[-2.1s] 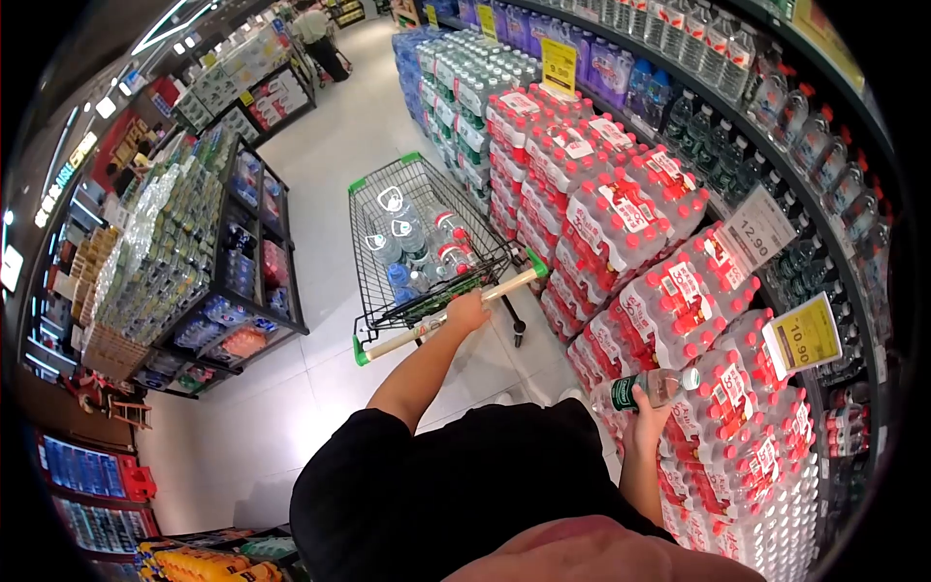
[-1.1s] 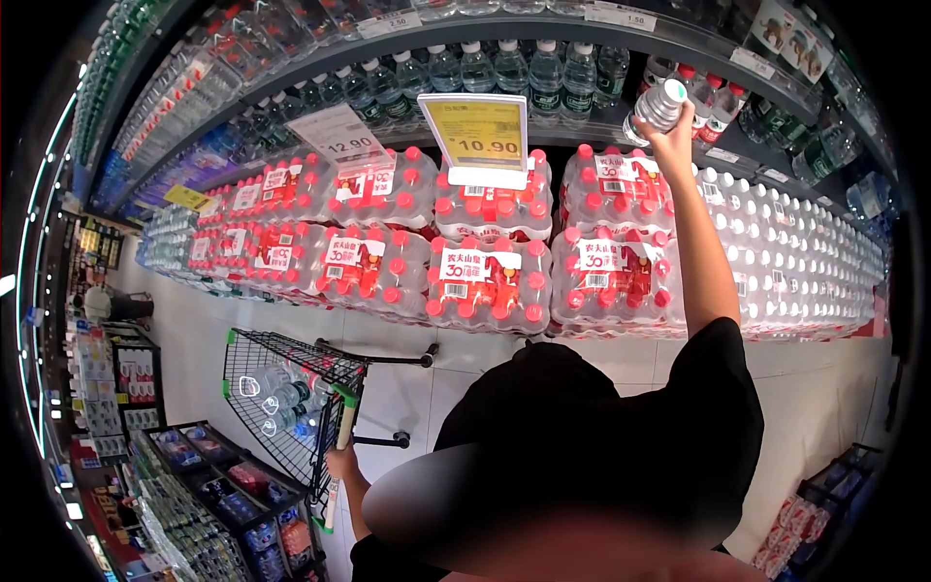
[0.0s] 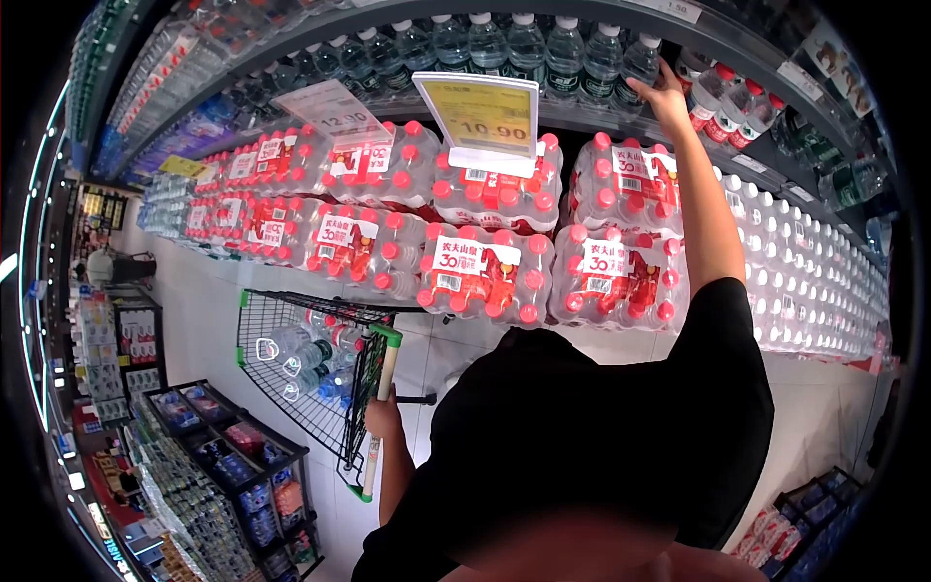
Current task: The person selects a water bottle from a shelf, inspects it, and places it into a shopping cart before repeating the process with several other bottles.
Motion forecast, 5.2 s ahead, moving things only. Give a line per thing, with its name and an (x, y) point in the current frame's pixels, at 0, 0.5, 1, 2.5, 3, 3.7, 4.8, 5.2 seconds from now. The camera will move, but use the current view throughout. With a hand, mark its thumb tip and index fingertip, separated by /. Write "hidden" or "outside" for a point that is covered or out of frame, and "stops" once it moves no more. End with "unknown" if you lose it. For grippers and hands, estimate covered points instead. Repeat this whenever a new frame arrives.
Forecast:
left hand: (393, 386)/(382, 407) (403, 374)/(391, 394) (398, 381)/(384, 381) (328, 429)/(328, 427) (326, 436)/(327, 435) (333, 428)/(335, 426) (317, 408)/(312, 408) (311, 407)/(310, 403)
right hand: (629, 80)/(649, 57) (626, 79)/(647, 57) (624, 80)/(656, 51) (358, 315)/(353, 304) (362, 336)/(352, 324) (418, 320)/(411, 312) (400, 335)/(394, 330) (371, 360)/(365, 355)

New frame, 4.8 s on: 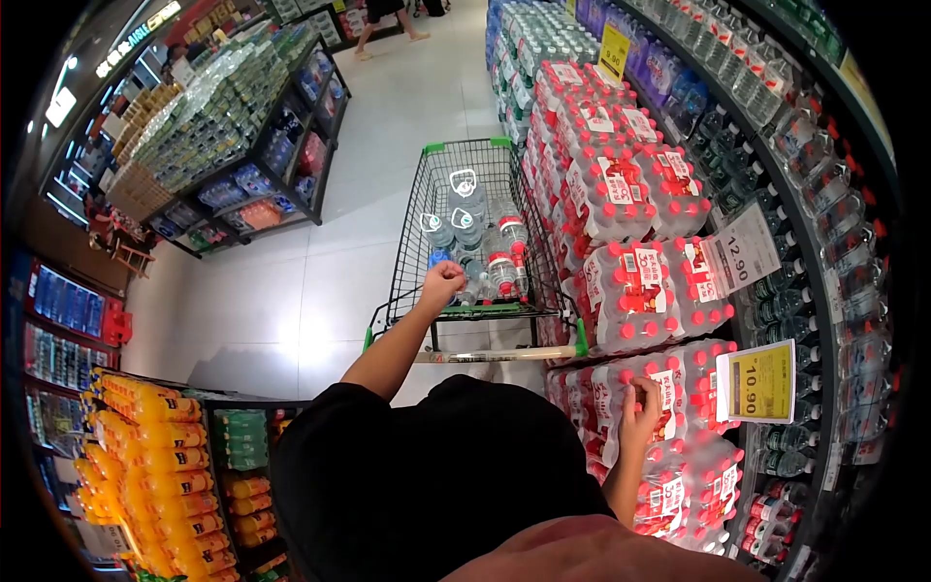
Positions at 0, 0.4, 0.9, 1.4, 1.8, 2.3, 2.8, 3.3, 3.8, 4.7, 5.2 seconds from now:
green-label water bottle: (470, 281) (470, 281) (470, 281) (475, 268) (476, 271) (473, 267) (578, 368) (635, 510) (664, 553) (785, 496) (785, 490)
left hand: (463, 279)/(461, 273) (454, 268)/(454, 263) (461, 279)/(459, 286) (481, 279)/(481, 272) (488, 283)/(486, 273) (477, 258)/(479, 256) (561, 408)/(574, 391) (585, 492)/(589, 491) (564, 482)/(569, 482) (604, 496)/(609, 495) (615, 499)/(615, 497)
right hand: (632, 389)/(635, 382) (595, 363)/(599, 357) (551, 348)/(554, 342) (527, 374)/(531, 368) (520, 376)/(525, 370) (529, 380)/(534, 374) (576, 440)/(608, 417) (606, 511)/(643, 496) (660, 551)/(660, 540) (776, 482)/(782, 496) (771, 479)/(782, 497)

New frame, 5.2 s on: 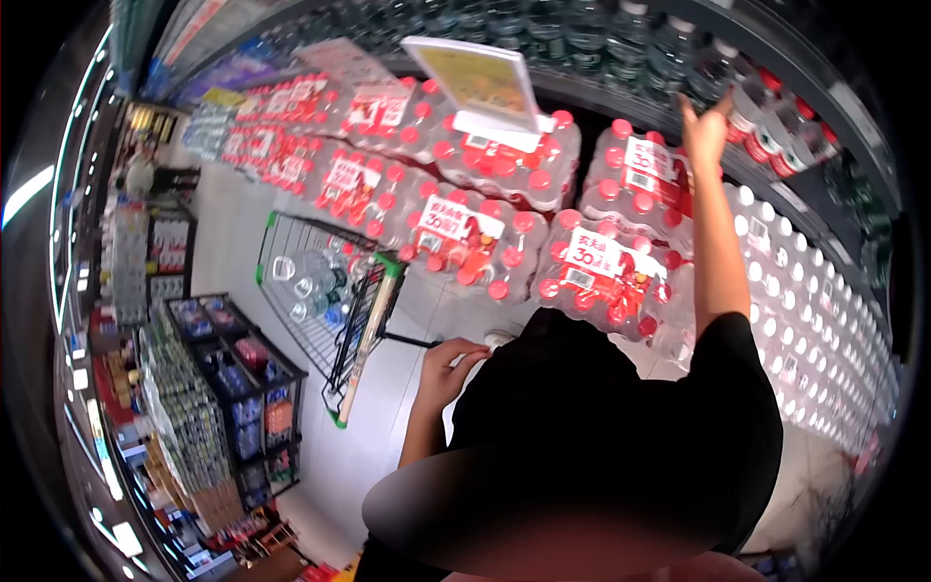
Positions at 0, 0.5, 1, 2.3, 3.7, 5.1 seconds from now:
shopping cart with green trim: (327, 298) (327, 298) (327, 298) (323, 298) (377, 337) (412, 340)
water bottle with animal picture label: hidden hidden hidden (318, 349) (318, 349) (437, 367)
left hand: (484, 354)/(485, 351) (417, 355)/(417, 353) (318, 352)/(323, 349) (349, 375)/(335, 368) (413, 422)/(406, 421) (447, 374)/(441, 379)
right hand: (683, 93)/(728, 86) (673, 144)/(704, 127) (512, 223)/(528, 191) (387, 342)/(383, 323) (491, 412)/(465, 401) (543, 408)/(526, 398)

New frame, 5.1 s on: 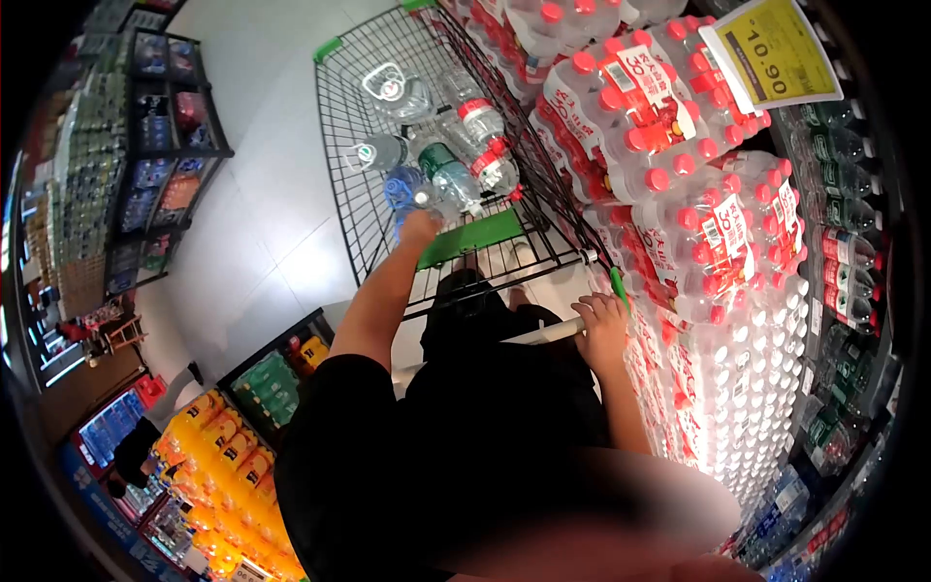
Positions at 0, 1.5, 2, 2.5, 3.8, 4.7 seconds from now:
shopping cart with green trim: (436, 160) (426, 177) (426, 177) (426, 177) (438, 162) (428, 157)
water bottle with animal picture label: (433, 208) (416, 330) (468, 357) (632, 382) (780, 384) (779, 380)
left hand: (443, 223)/(428, 225) (321, 410)/(334, 403) (384, 427)/(397, 420) (637, 461)/(645, 420) (710, 361)/(718, 347) (650, 326)/(664, 329)
right hand: (585, 328)/(578, 307) (389, 399)/(387, 363) (438, 440)/(441, 404) (625, 484)/(653, 442) (790, 451)/(811, 407) (790, 428)/(807, 386)

